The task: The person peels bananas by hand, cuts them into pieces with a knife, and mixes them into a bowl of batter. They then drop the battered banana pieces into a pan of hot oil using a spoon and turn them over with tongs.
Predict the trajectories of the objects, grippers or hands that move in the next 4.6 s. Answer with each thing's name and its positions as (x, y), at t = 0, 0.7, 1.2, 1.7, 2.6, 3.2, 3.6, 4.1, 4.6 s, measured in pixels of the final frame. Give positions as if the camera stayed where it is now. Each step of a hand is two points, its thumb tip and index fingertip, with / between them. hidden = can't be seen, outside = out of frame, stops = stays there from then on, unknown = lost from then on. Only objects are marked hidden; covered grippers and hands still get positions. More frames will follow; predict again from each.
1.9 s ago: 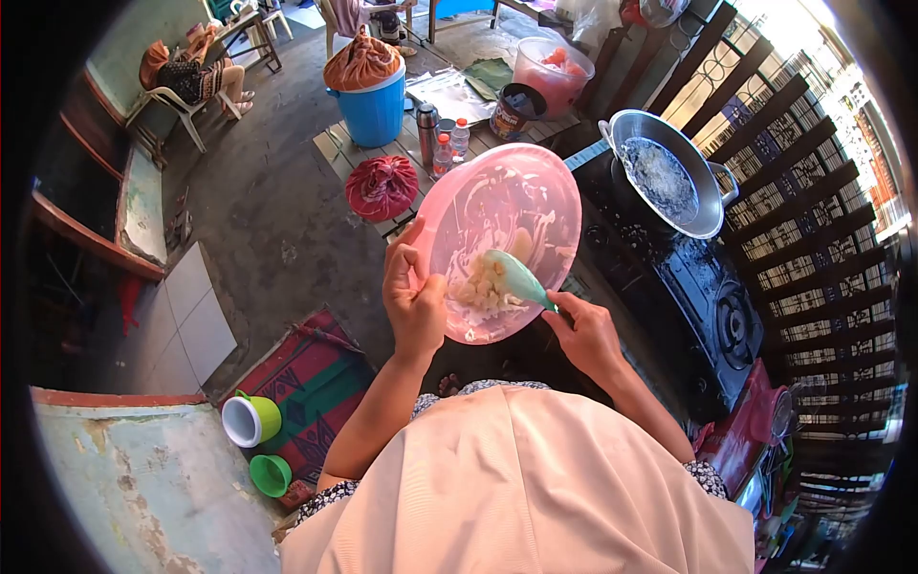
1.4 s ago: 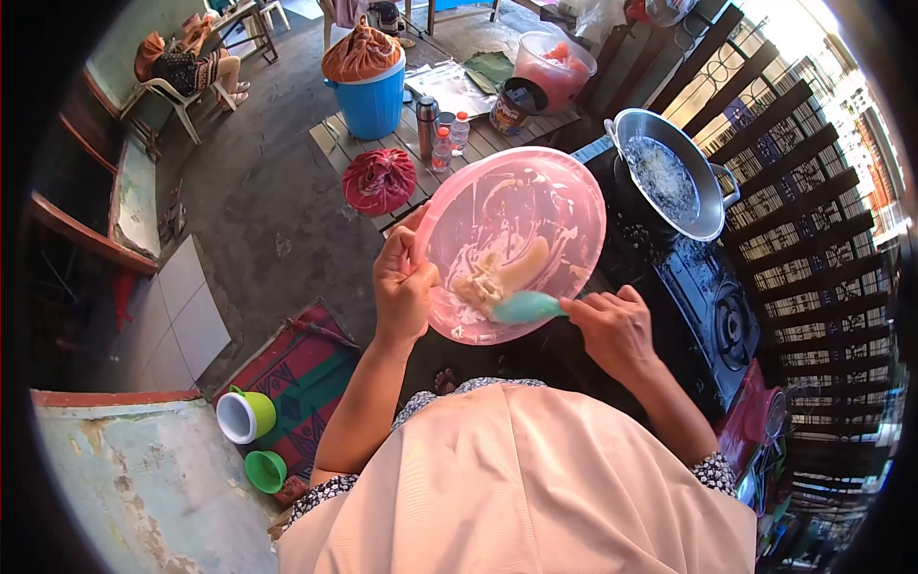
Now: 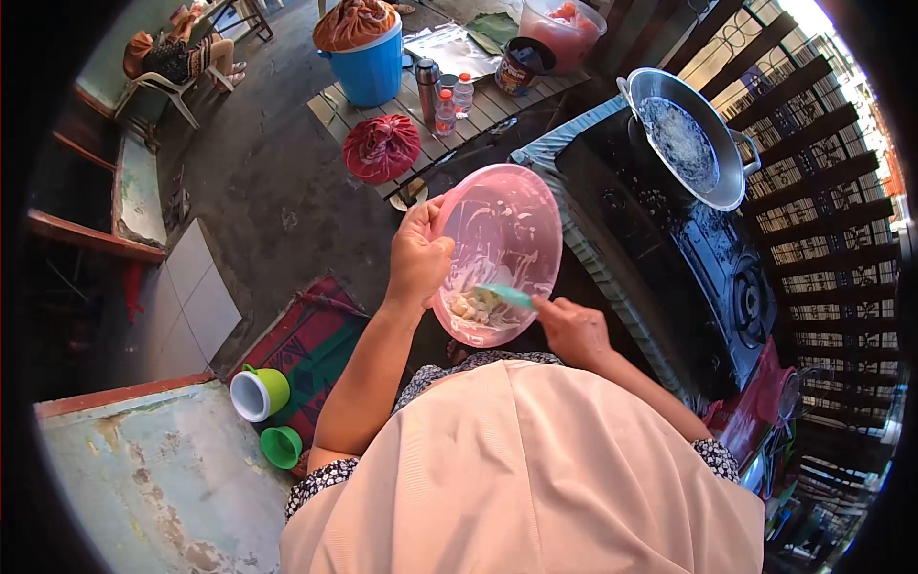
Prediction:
pink plastic mixing bowl: (496, 255) (513, 214) (533, 143) (533, 135) (536, 109) (548, 101) (640, 94) (679, 117) (646, 129)
teal plastic serving spoon: (512, 297) (491, 262) (706, 179) (701, 171) (701, 175) (706, 171) (679, 128) (651, 134) (662, 145)
clump of battered banana pieces: (472, 304) (466, 252) (695, 162) (695, 171) (698, 169) (698, 147) stops
long battered banana slice: hidden (544, 232) (584, 166) (583, 148) (585, 128) (596, 122) (657, 129) (656, 142) (655, 158)
left hand: (445, 243)/(452, 215) (438, 212)/(433, 226) (437, 162)/(432, 151) (441, 152)/(432, 140) (447, 114)/(443, 107) (457, 96)/(454, 94) (552, 44)/(556, 58) (620, 57)/(615, 80) (605, 69)/(597, 91)
right hand: (543, 319)/(537, 300) (522, 280)/(511, 280) (731, 205)/(718, 198) (717, 186)/(715, 179) (721, 201)/(720, 189) (721, 198)/(723, 186) (708, 155)/(705, 133) (690, 161)/(676, 134) (690, 176)/(682, 160)

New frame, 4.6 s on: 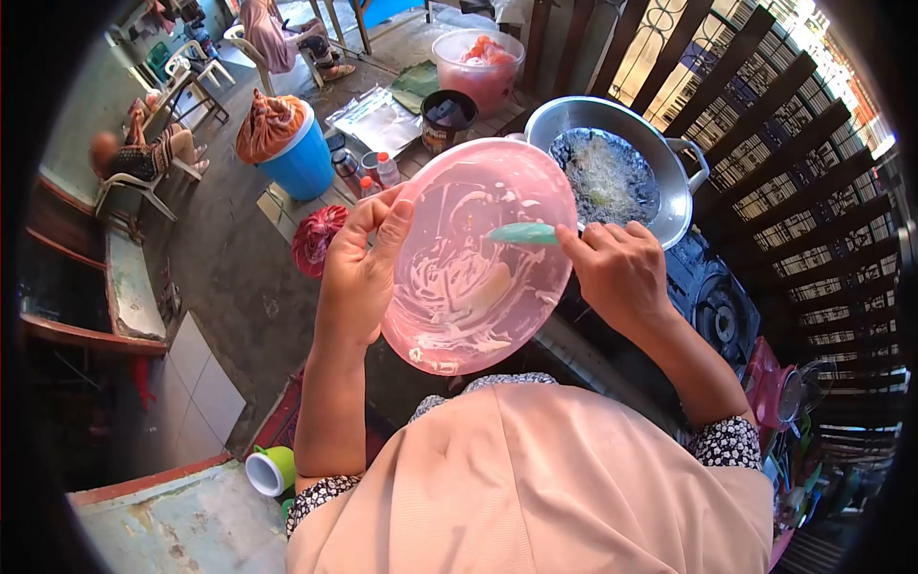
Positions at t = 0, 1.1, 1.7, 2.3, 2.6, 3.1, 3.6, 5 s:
pink plastic mixing bowl: (473, 255) (461, 305) (408, 254) (413, 250) (412, 252) (410, 252) (409, 253) (689, 442)
teal plastic serving spoon: (534, 234) (439, 341) (641, 191) (636, 194) (634, 197) (637, 195) (637, 188) (682, 512)
long battered banana slice: (488, 290) (420, 340) (623, 188) hidden hidden hidden hidden hidden
left hand: (402, 207)/(407, 232) (405, 252)/(411, 254) (303, 253)/(314, 250) (308, 251)/(321, 252) (310, 253)/(322, 253) (313, 253)/(323, 260) (315, 250)/(325, 255) (688, 403)/(690, 380)
right hand: (575, 261)/(562, 245) (471, 347)/(466, 346) (664, 207)/(664, 195) (656, 220)/(657, 209) (655, 221)/(658, 211) (661, 221)/(664, 212) (659, 213)/(663, 209) (690, 529)/(706, 524)

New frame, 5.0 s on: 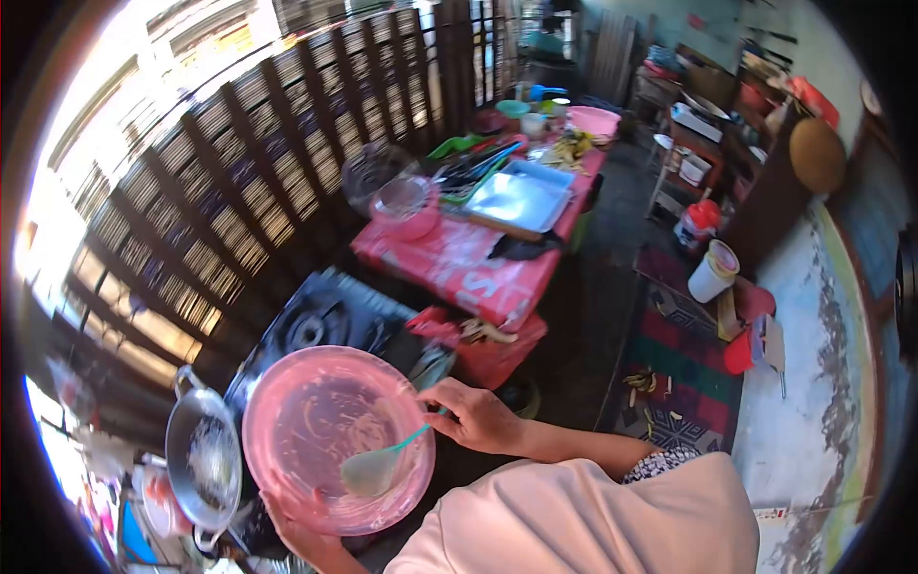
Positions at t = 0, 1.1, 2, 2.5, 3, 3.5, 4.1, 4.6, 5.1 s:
pink plastic mixing bowl: (339, 439) (623, 161) (595, 106) (587, 128) (599, 109) (590, 101) (584, 139) (586, 164) (589, 180)
teal plastic serving spoon: (384, 461) (665, 165) (654, 119) (610, 103) (608, 91) (600, 95) (581, 128) (564, 158) (561, 163)
left hand: (261, 498)/(265, 474) (588, 152)/(592, 155) (578, 99)/(577, 102) (579, 124)/(570, 127) (602, 102)/(596, 101) (592, 102)/(585, 101) (587, 141)/(583, 143) (595, 163)/(592, 168) (601, 177)/(596, 183)
right hand: (429, 419)/(423, 395) (700, 169)/(698, 169) (677, 117)/(675, 118) (627, 96)/(626, 97) (618, 85)/(618, 87) (613, 90)/(613, 91) (588, 117)/(588, 119) (568, 148)/(567, 149) (555, 161)/(549, 160)

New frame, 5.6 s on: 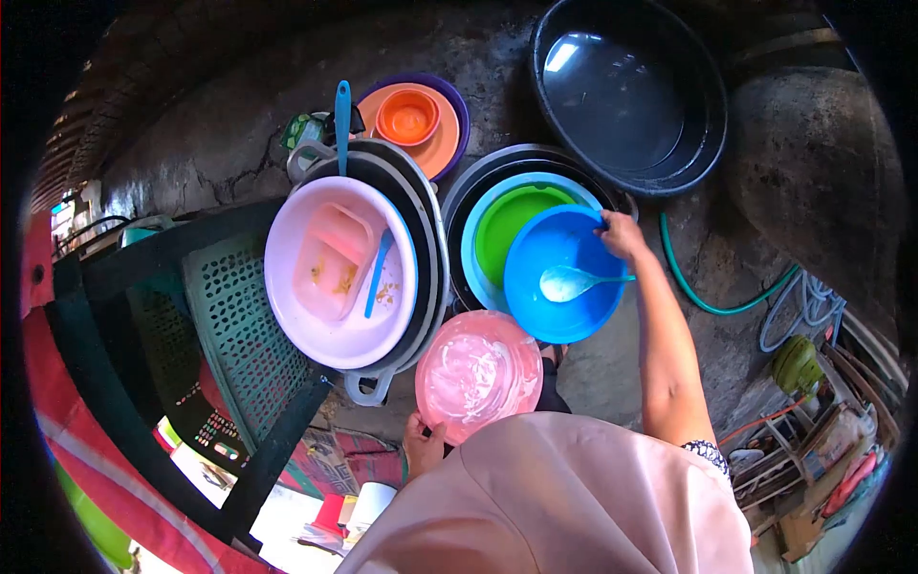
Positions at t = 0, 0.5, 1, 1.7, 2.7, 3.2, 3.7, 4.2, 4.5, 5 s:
pink plastic mixing bowl: (479, 376) (523, 282) (543, 248) (571, 264) (648, 321) (701, 350) (667, 340) (635, 335) (628, 301) (546, 254)
teal plastic serving spoon: (581, 281) (616, 298) (560, 274) (576, 283) (654, 338) (696, 367) (671, 362) (637, 348) (629, 311) (545, 250)
blue plastic bowl: (565, 274) (608, 283) (548, 261) (581, 272) (661, 334) (706, 366) (679, 356) (644, 346) (638, 312) (555, 259)
lilac plastic basin: (341, 273) (341, 273) (341, 273) (342, 273) (351, 299) (583, 287) (547, 255) (540, 247) stops
pink rectangular food container: (334, 263) (334, 263) (334, 263) (334, 262) (338, 284) (579, 276) (541, 247) (534, 241) (499, 332) (498, 341)
left hand: (443, 427)/(431, 411) (488, 327)/(478, 315) (416, 398)/(403, 385) (317, 338)/(306, 332) (303, 390)/(278, 364) (505, 341)/(487, 324) (493, 284)/(472, 265) (514, 272)/(502, 259) (484, 384)/(463, 362) (486, 390)/(463, 370)
right hand: (597, 231)/(596, 219) (661, 254)/(661, 236) (593, 252)/(610, 227) (625, 278)/(625, 269) (678, 353)/(678, 343) (705, 391)/(706, 384) (686, 380)/(687, 373) (667, 367)/(668, 359) (663, 338)/(667, 329) (587, 284)/(603, 263)

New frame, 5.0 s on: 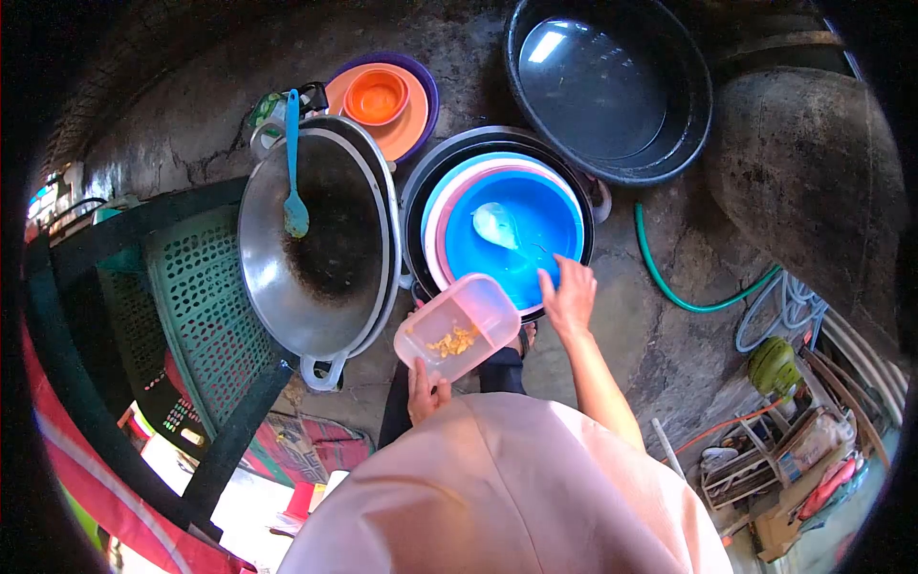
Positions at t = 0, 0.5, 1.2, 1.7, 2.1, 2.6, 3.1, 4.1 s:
teal plastic serving spoon: (508, 235) (587, 251) (509, 273) (509, 273) hidden hidden hidden hidden
pink rectangular food container: (458, 329) (501, 253) (523, 256) stops
left hand: (443, 380)/(420, 357) (517, 325)/(489, 294) (427, 457)/(408, 426) outside/(339, 568) (309, 560)/(308, 543) (286, 567)/(289, 560) (333, 550)/(339, 544) outside/(132, 561)
right hand: (551, 273)/(569, 251) (594, 299)/(600, 276) (540, 429)/(546, 415) (614, 453)/(628, 438) outside (144, 544)/(112, 523) (145, 539)/(108, 514) (143, 561)/(132, 547)

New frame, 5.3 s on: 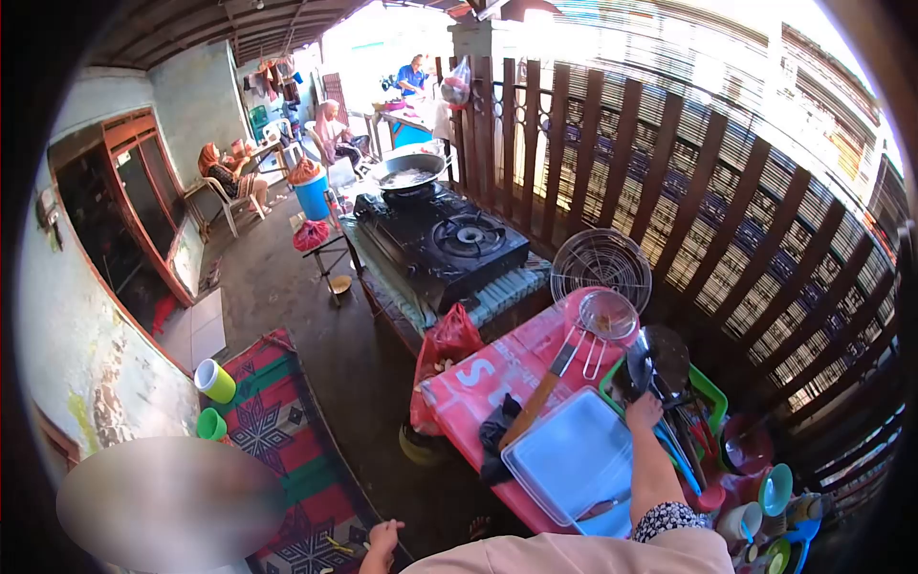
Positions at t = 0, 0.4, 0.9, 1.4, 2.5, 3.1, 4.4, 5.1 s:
black tongs: (654, 385) (697, 373) hidden hidden hidden hidden hidden hidden
red-handled metal tongs: (697, 435) (697, 435) (697, 435) (697, 435) (697, 435) (697, 435) (733, 429) (719, 475)
left hand: (397, 522)/(401, 525) (397, 517)/(394, 518) (479, 522)/(475, 516) outside unknown
right hand: (629, 402)/(643, 395) (686, 400)/(692, 404) unknown

